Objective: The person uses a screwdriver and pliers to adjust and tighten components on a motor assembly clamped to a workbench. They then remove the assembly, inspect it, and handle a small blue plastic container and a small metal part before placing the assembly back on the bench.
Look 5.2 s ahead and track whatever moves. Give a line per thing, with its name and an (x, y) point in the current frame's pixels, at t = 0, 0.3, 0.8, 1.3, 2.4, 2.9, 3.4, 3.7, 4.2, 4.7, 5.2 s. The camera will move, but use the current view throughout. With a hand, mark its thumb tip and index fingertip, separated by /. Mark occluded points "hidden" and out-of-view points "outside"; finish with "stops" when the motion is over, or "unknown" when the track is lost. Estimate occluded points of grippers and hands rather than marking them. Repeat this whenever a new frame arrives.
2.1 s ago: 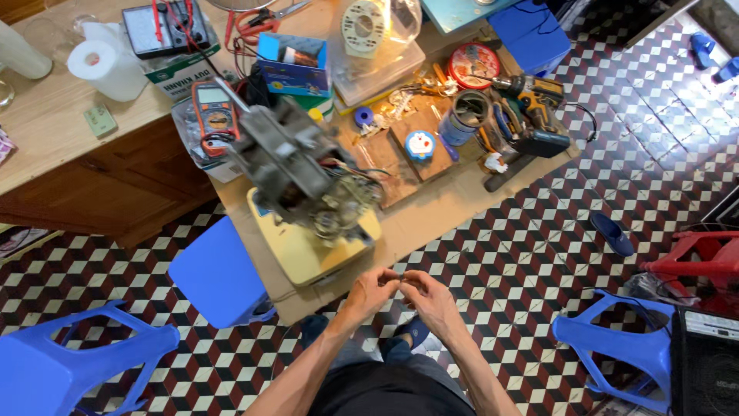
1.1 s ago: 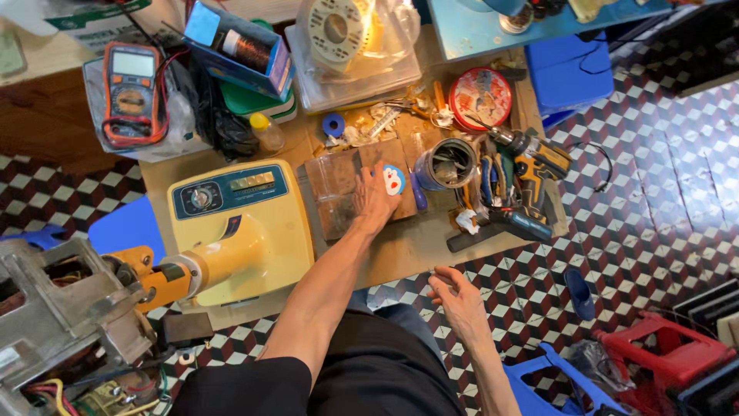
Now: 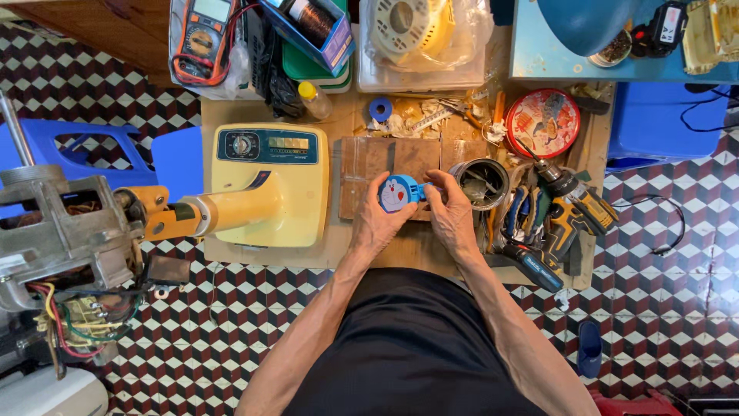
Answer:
small round blue plastic container with cartoon lid: (397, 193) (405, 191) (412, 191) (394, 186) (388, 183) (387, 177) (390, 178) (390, 179) (395, 177) (407, 176) (403, 170)
small metal screw: hidden hidden hidden (399, 187) hidden hidden hidden hidden (446, 178) (442, 216) (421, 218)
left hand: (413, 207)/(385, 173) (414, 202)/(391, 171) (410, 197)/(395, 169) (360, 187)/(370, 185) (374, 181)/(384, 181) (370, 176)/(382, 178) (374, 178)/(386, 179) (377, 180)/(387, 181) (378, 177)/(386, 179) (395, 171)/(398, 177) (389, 204)/(398, 201)
right hand: (428, 187)/(428, 175) (423, 191)/(421, 184) (434, 187)/(429, 182) (434, 188)/(429, 182) (404, 185)/(407, 175) (408, 186)/(410, 178) (406, 182)/(411, 174) (405, 180)/(412, 173) (449, 186)/(449, 187) (448, 220)/(444, 216) (432, 215)/(424, 218)

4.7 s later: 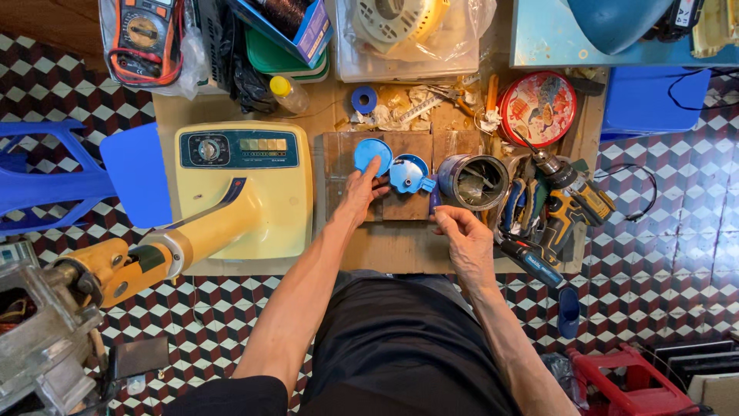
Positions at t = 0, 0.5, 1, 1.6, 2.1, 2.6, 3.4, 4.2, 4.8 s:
black rectangular motor capacitor: (141, 356) (141, 356) (141, 356) (141, 356) (141, 356) (141, 356) (141, 356) (141, 356) (92, 325)
small metal screw: (434, 210) (411, 212) (404, 204) (391, 202) (398, 200) (393, 199) (392, 206) hidden hidden
left hand: (379, 160)/(382, 164) (377, 200)/(385, 195) (392, 208)/(403, 205) (380, 203)/(385, 199) (385, 208)/(392, 198) (376, 200)/(392, 200) (382, 199)/(392, 207) (205, 288)/(228, 283) (205, 290)/(192, 250)
right hand: (441, 215)/(436, 210) (423, 210)/(414, 212) (414, 207)/(405, 209) (428, 214)/(422, 214) (428, 210)/(421, 215) (422, 213)/(421, 193) (397, 222)/(402, 205) (239, 216)/(232, 203) (196, 232)/(187, 218)

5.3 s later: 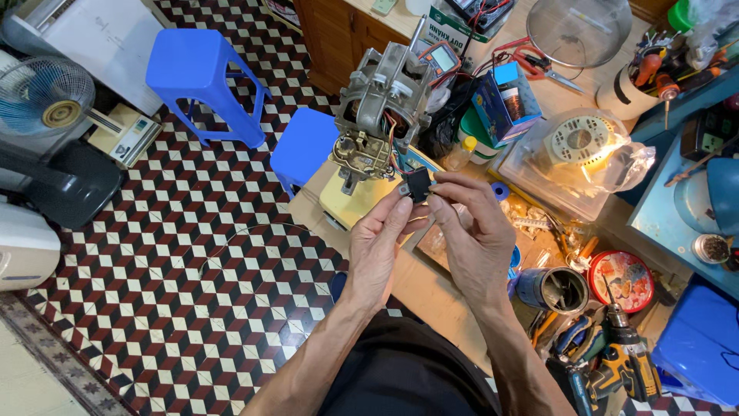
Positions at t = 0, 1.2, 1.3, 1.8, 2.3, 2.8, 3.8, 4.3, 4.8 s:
black rectangular motor capacitor: (417, 184) hidden hidden (434, 179) (418, 186) (435, 201) (448, 243) (450, 239) (443, 228)
left hand: (405, 205)/(419, 187) (410, 190)/(430, 179) (412, 189)/(433, 178) (411, 200)/(436, 193) (397, 204)/(416, 202) (417, 220)/(436, 213) (428, 253)/(448, 249) (432, 259)/(447, 246) (433, 260)/(443, 248)
right hand: (432, 205)/(435, 189) (424, 190)/(425, 171) (427, 191)/(429, 173) (441, 216)/(435, 184) (419, 213)/(421, 187) (447, 225)/(443, 203) (446, 262)/(459, 244) (447, 264)/(454, 248) (437, 212)/(459, 187)

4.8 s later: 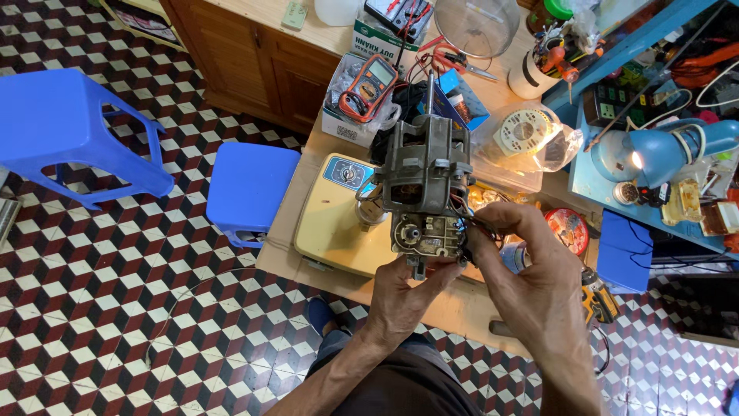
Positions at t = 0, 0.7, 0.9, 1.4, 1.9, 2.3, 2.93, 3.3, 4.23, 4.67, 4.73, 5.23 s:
black rectangular motor capacitor: (466, 246) (431, 228) (420, 233) (417, 235) (430, 245) (423, 246) (433, 243) (429, 238) stops
small metal screw: hidden (410, 238) (398, 244) (392, 245) (394, 252) (382, 250) hidden hidden hidden hidden hidden hidden
left hand: (453, 273)/(455, 258) (407, 250)/(406, 241) (395, 254)/(392, 243) (385, 254)/(381, 259) (391, 261)/(391, 244) (379, 259)/(389, 247) (382, 252)/(395, 243) (374, 249)/(390, 235) (461, 263)/(490, 277) (535, 274)/(531, 269) (533, 280)/(524, 268) (463, 245)/(451, 234)
right hand: (467, 238)/(481, 211) (439, 191)/(437, 176) (428, 190)/(426, 177) (446, 217)/(438, 177) (418, 267)/(412, 226) (408, 270)/(408, 229) (422, 263)/(424, 224) (439, 254)/(432, 223) (489, 304)/(500, 272) (653, 244)/(663, 242) (645, 224)/(658, 226) (557, 179)/(574, 171)

